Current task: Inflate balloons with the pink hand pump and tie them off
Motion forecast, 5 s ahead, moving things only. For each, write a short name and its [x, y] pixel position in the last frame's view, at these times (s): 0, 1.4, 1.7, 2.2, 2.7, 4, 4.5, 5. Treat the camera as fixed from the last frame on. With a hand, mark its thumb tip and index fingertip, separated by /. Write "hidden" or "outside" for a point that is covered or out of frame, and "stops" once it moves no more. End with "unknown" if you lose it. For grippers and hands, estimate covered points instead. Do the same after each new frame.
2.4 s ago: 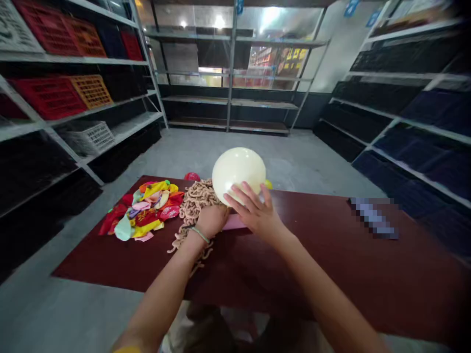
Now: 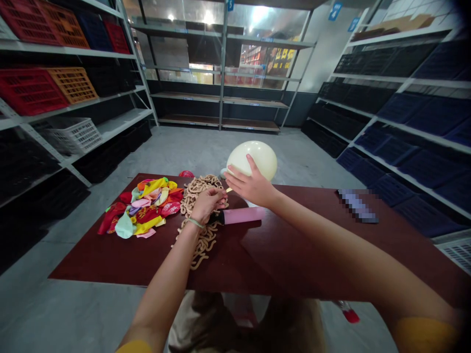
cream balloon: [252, 164] [227, 173] [237, 182] [250, 190] [242, 188] [214, 160] [217, 162] [238, 179]
short beige string: hidden [232, 196] [246, 189] [227, 165] [219, 183] [225, 187] [227, 184] [223, 185]
left hand: [228, 192]/[226, 194] [212, 183]/[212, 186] [218, 185]/[218, 189] [226, 193]/[226, 194] [219, 188]/[219, 188] stops
right hand: [237, 188]/[222, 186] [241, 190]/[238, 189] [242, 176]/[244, 178] [229, 153]/[232, 151] [223, 173]/[221, 176] [230, 180]/[229, 180] [233, 177]/[228, 179] [231, 181]/[227, 181]

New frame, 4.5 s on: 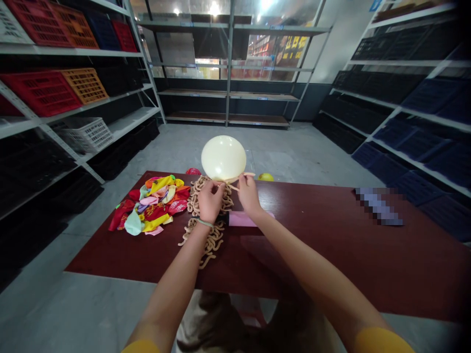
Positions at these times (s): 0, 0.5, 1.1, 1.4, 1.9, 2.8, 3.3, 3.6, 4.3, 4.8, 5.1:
cream balloon: [224, 159] [245, 177] [250, 188] [248, 188] [261, 189] [247, 186] [242, 179] [245, 179] [252, 182] [241, 180] [244, 178]
short beige string: [235, 182] [231, 183] [239, 186] [241, 189] [231, 192] [235, 187] [240, 189] [233, 189] [227, 190] [232, 198] [236, 198]
left hand: [223, 183]/[223, 186] [224, 186]/[226, 187] [240, 193]/[241, 196] [238, 189]/[240, 198] [243, 196]/[240, 207] [231, 184]/[236, 193] [234, 185]/[232, 187] [243, 193]/[238, 194] [234, 189]/[231, 191] [238, 195]/[238, 195] [241, 197]/[243, 195]
right hand: [240, 175]/[236, 177] [238, 179]/[235, 179] [242, 173]/[238, 171] [246, 182]/[240, 172] [218, 175]/[212, 178] [247, 178]/[242, 182] [258, 192]/[258, 197] [243, 186]/[239, 187] [238, 195]/[238, 196] [243, 194]/[241, 193] [248, 194]/[247, 196]

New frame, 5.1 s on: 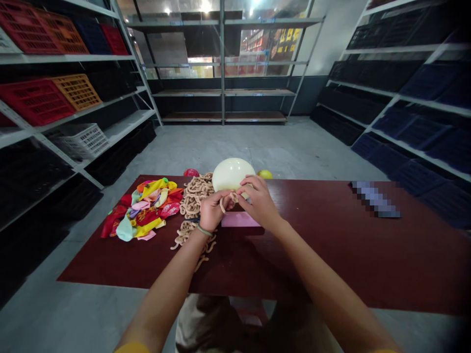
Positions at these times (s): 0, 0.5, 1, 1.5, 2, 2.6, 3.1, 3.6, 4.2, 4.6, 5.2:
cream balloon: [233, 177] [240, 177] [237, 178] [239, 178] [246, 172] [269, 132] [265, 171] hidden hidden hidden hidden
pink hand pump: [237, 220] [237, 220] [237, 220] [237, 220] [237, 220] [237, 220] [237, 220] [225, 218] [218, 220] [226, 206] [228, 205]
short beige string: [227, 199] [227, 199] [228, 203] [227, 202] [217, 195] [250, 157] hidden hidden hidden hidden hidden
yellow balloon: [149, 227] [149, 227] [149, 227] [149, 227] [149, 227] [149, 227] [149, 227] [149, 227] [155, 224] [177, 211] [184, 190]
left hand: [232, 198]/[234, 195] [230, 194]/[230, 196] [233, 197]/[233, 199] [231, 194]/[229, 198] [224, 187]/[222, 191] [251, 186]/[242, 167] [219, 193]/[219, 190] [155, 229]/[157, 227] [156, 224]/[159, 220] [165, 197]/[172, 195] [181, 186]/[181, 184]
right hand: [238, 194]/[238, 196] [251, 197]/[248, 197] [239, 207]/[247, 206] [243, 207]/[246, 213] [251, 197]/[254, 197] [263, 188]/[261, 180] [247, 199]/[243, 194] [235, 224]/[228, 209] [227, 226]/[222, 210] [232, 213]/[232, 197] [237, 213]/[235, 196]

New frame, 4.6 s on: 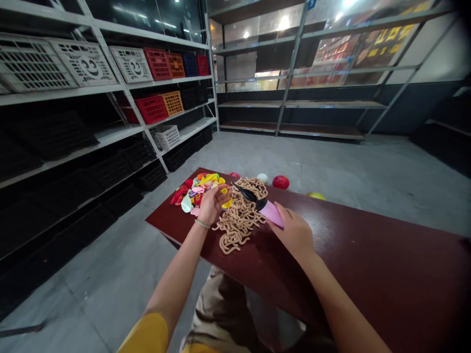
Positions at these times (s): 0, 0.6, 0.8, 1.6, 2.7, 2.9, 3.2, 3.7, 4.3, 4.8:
yellow balloon: [225, 200] [233, 185] [232, 186] [236, 186] [205, 176] [212, 179] [222, 167] [208, 166] [199, 173] [196, 170]
left hand: [219, 186]/[224, 187] [231, 181]/[232, 180] [232, 181]/[232, 180] [245, 187]/[237, 189] [216, 168]/[220, 174] [225, 172]/[227, 178] [242, 179]/[244, 185] [230, 179]/[233, 183] [219, 176]/[220, 180] [219, 173]/[219, 179]
right hand: [272, 218]/[275, 203] [276, 220]/[278, 204] [276, 220]/[278, 205] [275, 220]/[278, 204] [286, 218]/[289, 209] [279, 222]/[284, 210] [269, 222]/[275, 211] [283, 222]/[285, 208] [285, 222]/[286, 208] [280, 220]/[281, 207]

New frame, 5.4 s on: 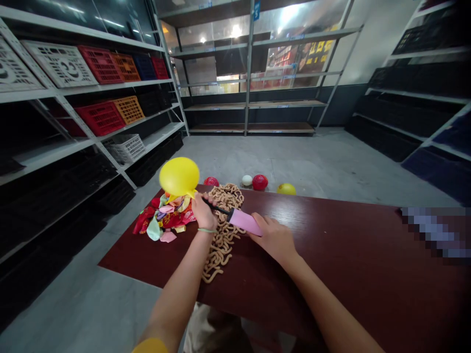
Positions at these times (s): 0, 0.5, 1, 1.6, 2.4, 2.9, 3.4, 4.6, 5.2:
pink hand pump: [238, 220] [241, 221] [243, 219] [247, 217] [249, 217] [251, 216] [240, 218] stops
yellow balloon: [180, 176] [191, 171] [164, 190] [146, 208] [145, 208] [147, 193] [198, 168] [163, 162] [156, 152]
left hand: [200, 190]/[202, 198] [213, 191]/[215, 199] [197, 191]/[198, 197] [183, 189]/[185, 195] [188, 187]/[192, 193] [191, 188]/[196, 195] [204, 191]/[209, 198] [207, 166]/[211, 176] [197, 171]/[202, 181]
right hand: [252, 231]/[253, 216] [250, 233]/[253, 219] [255, 229]/[261, 220] [260, 226]/[263, 217] [260, 227]/[264, 218] [265, 225]/[267, 215] [250, 231]/[253, 220] stops

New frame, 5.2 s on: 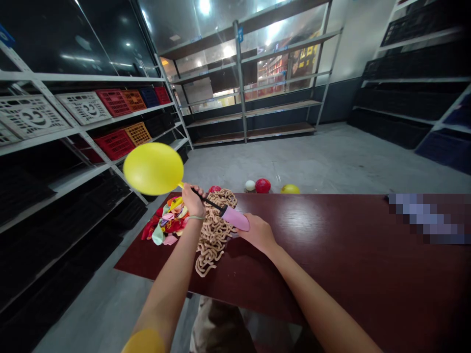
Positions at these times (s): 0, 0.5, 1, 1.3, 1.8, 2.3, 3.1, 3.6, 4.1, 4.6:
yellow balloon: [153, 169] [171, 193] [170, 186] [170, 182] [183, 176] [149, 172] [168, 177] [169, 177] [186, 170] [171, 173]

